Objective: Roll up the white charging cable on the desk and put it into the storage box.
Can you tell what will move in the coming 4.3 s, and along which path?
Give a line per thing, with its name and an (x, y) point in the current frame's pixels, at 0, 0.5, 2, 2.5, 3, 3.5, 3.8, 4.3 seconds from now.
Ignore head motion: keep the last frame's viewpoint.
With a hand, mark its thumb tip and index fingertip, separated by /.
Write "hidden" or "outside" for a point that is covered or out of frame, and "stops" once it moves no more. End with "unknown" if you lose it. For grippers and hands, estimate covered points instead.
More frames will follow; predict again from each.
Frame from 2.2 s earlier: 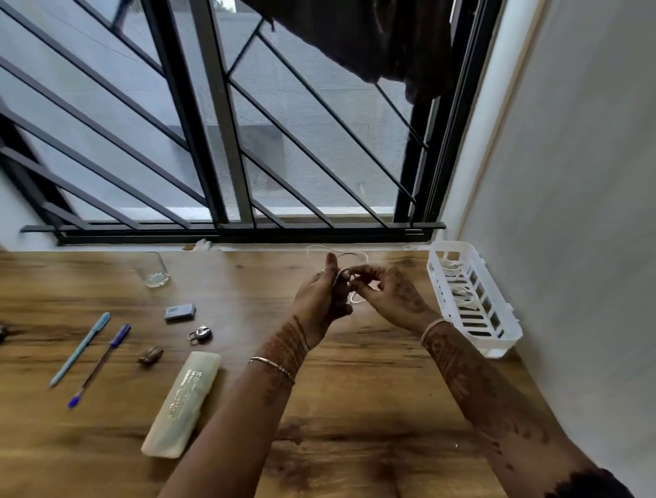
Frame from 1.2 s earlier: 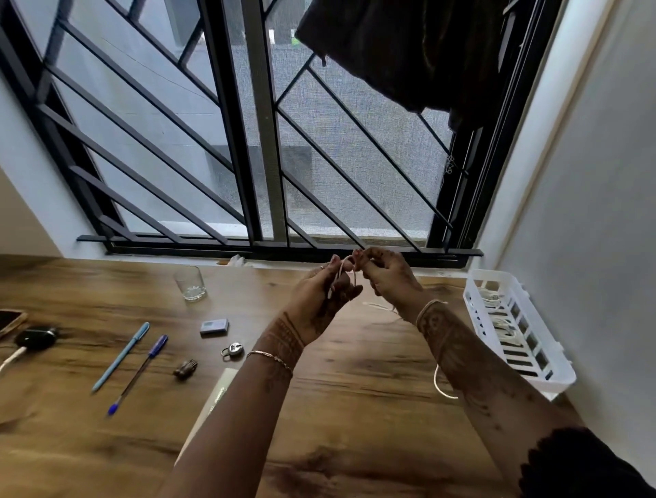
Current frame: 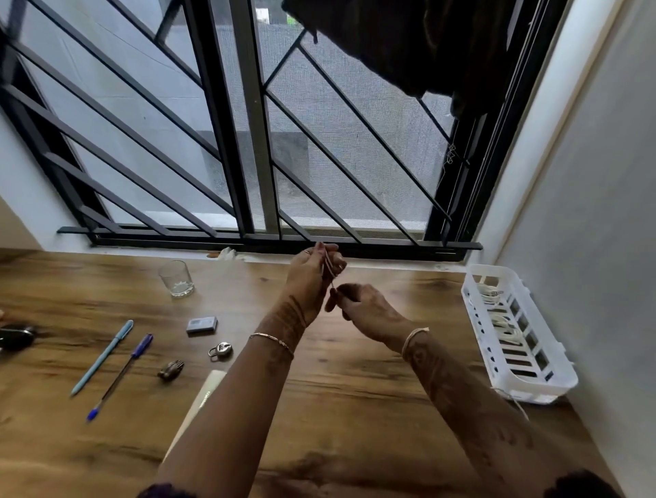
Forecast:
white charging cable: (330, 269) (351, 291) (336, 279) (343, 284) (325, 279) (338, 296) (337, 303) (340, 302)
left hand: (324, 246)/(338, 252) (342, 275)/(355, 286) (328, 252)/(338, 274) (330, 252)/(344, 271) (307, 258)/(328, 266) (338, 264)/(344, 301) (330, 258)/(341, 298) (330, 266)/(332, 276)
right hand: (334, 290)/(330, 310) (349, 257)/(359, 274) (335, 281)/(335, 298) (352, 259)/(353, 276) (341, 299)/(330, 300) (336, 295)/(333, 294) (340, 285)/(335, 282) (340, 284)/(343, 292)

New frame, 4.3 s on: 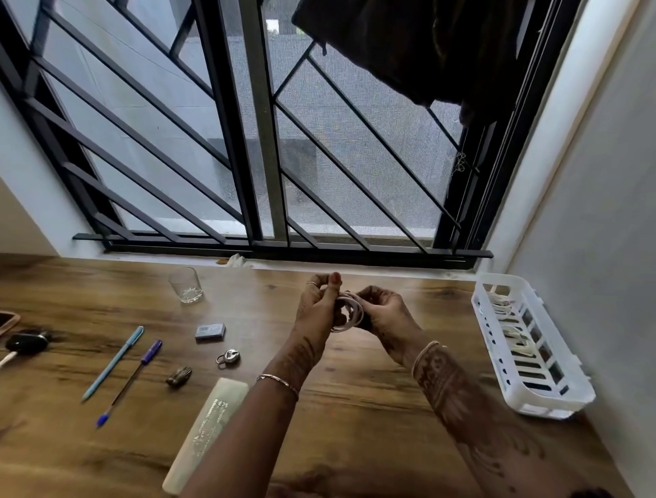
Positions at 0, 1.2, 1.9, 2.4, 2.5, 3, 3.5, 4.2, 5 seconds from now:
white charging cable: (347, 311) (346, 309) (363, 310) (352, 302) (353, 302) (370, 304) (442, 321) (517, 371) hidden
left hand: (337, 274)/(340, 284) (345, 293)/(346, 298) (357, 297)/(363, 296) (350, 283)/(349, 287) (353, 282)/(351, 286) (362, 293)/(359, 303) (447, 311)/(448, 311) (521, 353)/(492, 340) (510, 358)/(491, 350)
right hand: (348, 293)/(350, 301) (356, 282)/(359, 281) (364, 277)/(367, 280) (355, 303)/(355, 303) (357, 304)/(357, 303) (375, 294)/(375, 289) (462, 313)/(469, 311) (541, 352)/(534, 343) unknown

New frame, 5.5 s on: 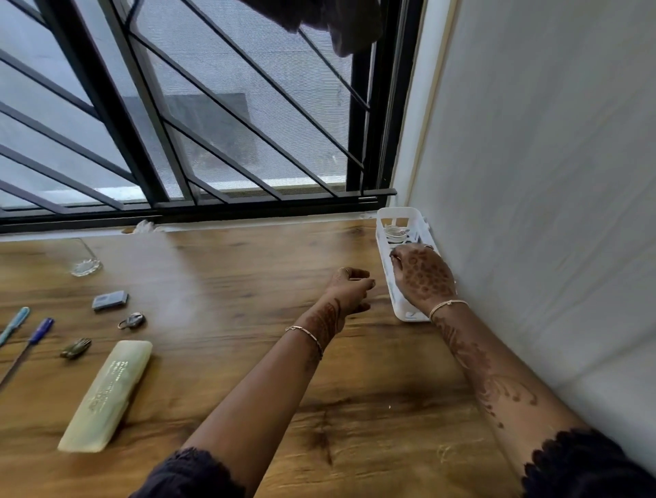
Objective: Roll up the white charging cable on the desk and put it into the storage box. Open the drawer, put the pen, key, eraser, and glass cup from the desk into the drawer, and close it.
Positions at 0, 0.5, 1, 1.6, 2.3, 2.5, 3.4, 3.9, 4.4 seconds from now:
left hand: (371, 281)/(367, 277) (279, 319)/(280, 315) (171, 463)/(183, 445) outside outside outside outside outside outside

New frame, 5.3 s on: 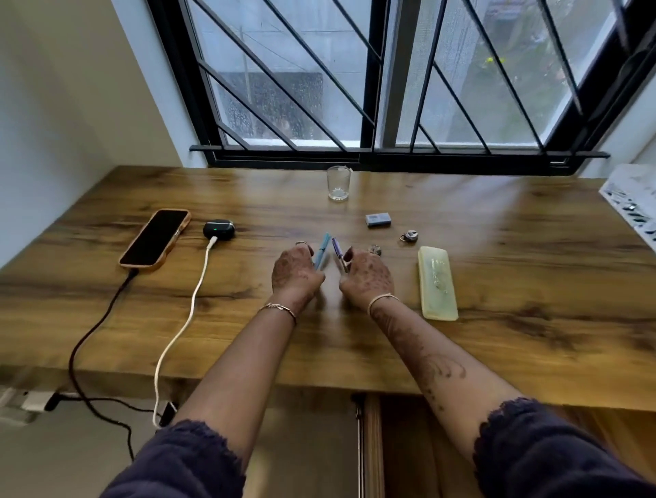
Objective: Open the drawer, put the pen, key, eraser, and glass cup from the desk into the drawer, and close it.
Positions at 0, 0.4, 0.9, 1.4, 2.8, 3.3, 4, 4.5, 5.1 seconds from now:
light blue pen: (321, 255) (397, 389) outside outside hidden outside stops
dark blue capped ballpoint pen: (340, 259) (436, 380) (479, 497) outside hidden (462, 497) stops
small dark metal key piece: (375, 251) (375, 251) (375, 251) (375, 251) (372, 249) (375, 272) (494, 460) (492, 460) hidden
silver padlock with key: (410, 236) (410, 236) (410, 236) (410, 236) (398, 237) (419, 244) (546, 448) (532, 465) (531, 472)
left hand: (319, 272)/(314, 256) (406, 379)/(392, 369) outside/(441, 480) (460, 495)/(432, 469) (382, 256)/(374, 242) (384, 275)/(379, 274) (498, 462)/(501, 456) (514, 464)/(477, 454) (495, 414)/(492, 424)
right hand: (346, 274)/(346, 260) (426, 387)/(432, 371) (481, 497)/(484, 483) (469, 492)/(479, 468) (402, 230)/(399, 227) (425, 248)/(419, 240) (552, 464)/(553, 452) (535, 474)/(542, 452) (550, 413)/(555, 408)

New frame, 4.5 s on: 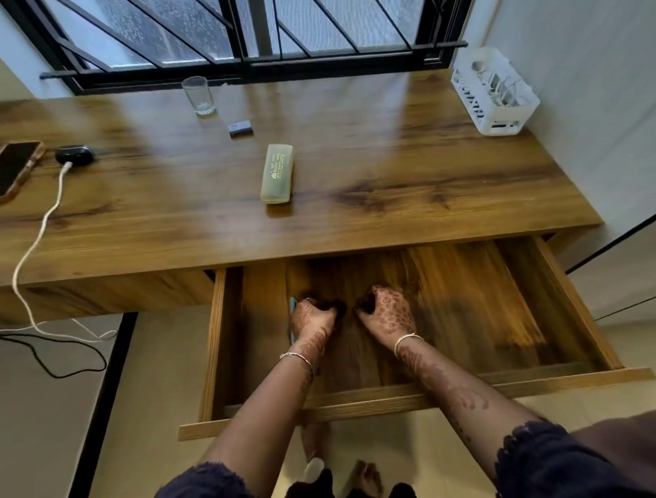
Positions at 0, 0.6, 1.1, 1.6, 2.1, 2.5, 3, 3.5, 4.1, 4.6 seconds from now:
small blue-grey eraser: (240, 128) (240, 128) (240, 128) (240, 128) (251, 132) (284, 171) (350, 282) (358, 339) (359, 346) (359, 346)
pale green plastic case: (277, 174) (277, 174) (277, 174) (276, 149) (276, 149) (324, 178) (408, 283) (415, 310) (411, 317) (411, 317)
left hand: (341, 302)/(323, 304) (306, 262)/(305, 270) (235, 171)/(241, 186) (234, 145)/(233, 141) (249, 135)/(246, 129) (285, 180)/(283, 165) (350, 294)/(348, 270) (354, 344)/(357, 323) (350, 331)/(353, 301) (258, 232)/(248, 202)
right hand: (356, 306)/(368, 293) (342, 252)/(352, 250) (257, 193)/(298, 171) (263, 162)/(288, 141) (266, 162)/(286, 143) (313, 193)/(334, 173) (392, 290)/(419, 265) (396, 310)/(428, 293) (385, 297)/(427, 273) (274, 229)/(302, 195)

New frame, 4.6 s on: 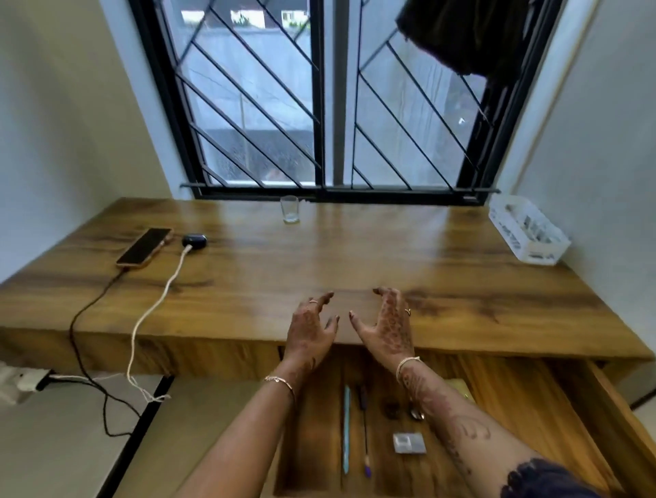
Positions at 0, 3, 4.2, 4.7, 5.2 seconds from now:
clear glass cup: (290, 209) (476, 406) (517, 402) (511, 405) (511, 405)
left hand: (333, 313)/(328, 288) (473, 431)/(468, 401) (505, 418)/(519, 415) (506, 424)/(507, 406) outside
right hand: (347, 312)/(371, 287) (467, 417)/(489, 397) (513, 416)/(534, 383) (521, 420)/(538, 384) (507, 468)/(492, 461)

